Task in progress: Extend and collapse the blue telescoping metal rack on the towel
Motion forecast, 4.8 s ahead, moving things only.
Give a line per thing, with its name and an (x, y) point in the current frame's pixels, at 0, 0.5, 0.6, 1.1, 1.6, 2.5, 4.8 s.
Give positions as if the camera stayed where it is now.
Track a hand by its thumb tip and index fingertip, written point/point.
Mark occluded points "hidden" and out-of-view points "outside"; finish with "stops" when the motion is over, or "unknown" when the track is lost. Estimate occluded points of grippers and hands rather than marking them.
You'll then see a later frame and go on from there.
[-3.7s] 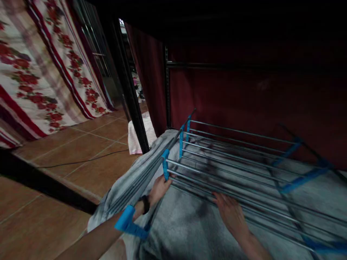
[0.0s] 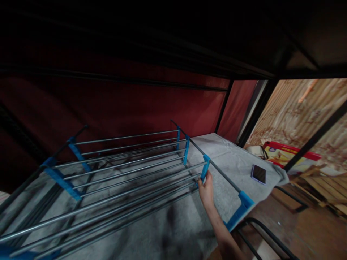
right hand: (201, 179)/(205, 169) (197, 176)/(202, 170) (197, 176)/(201, 170) (196, 174)/(200, 171) stops

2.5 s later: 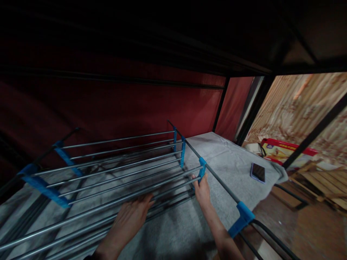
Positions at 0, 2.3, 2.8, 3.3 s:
left hand: (149, 203)/(154, 199) (154, 203)/(154, 201) (156, 200)/(156, 200) (156, 199)/(155, 204)

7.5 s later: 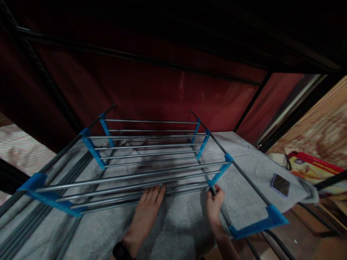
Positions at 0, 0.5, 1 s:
left hand: (150, 204)/(163, 190) (152, 197)/(165, 190) (156, 194)/(165, 190)
right hand: (209, 192)/(212, 187) (211, 182)/(211, 179) unknown

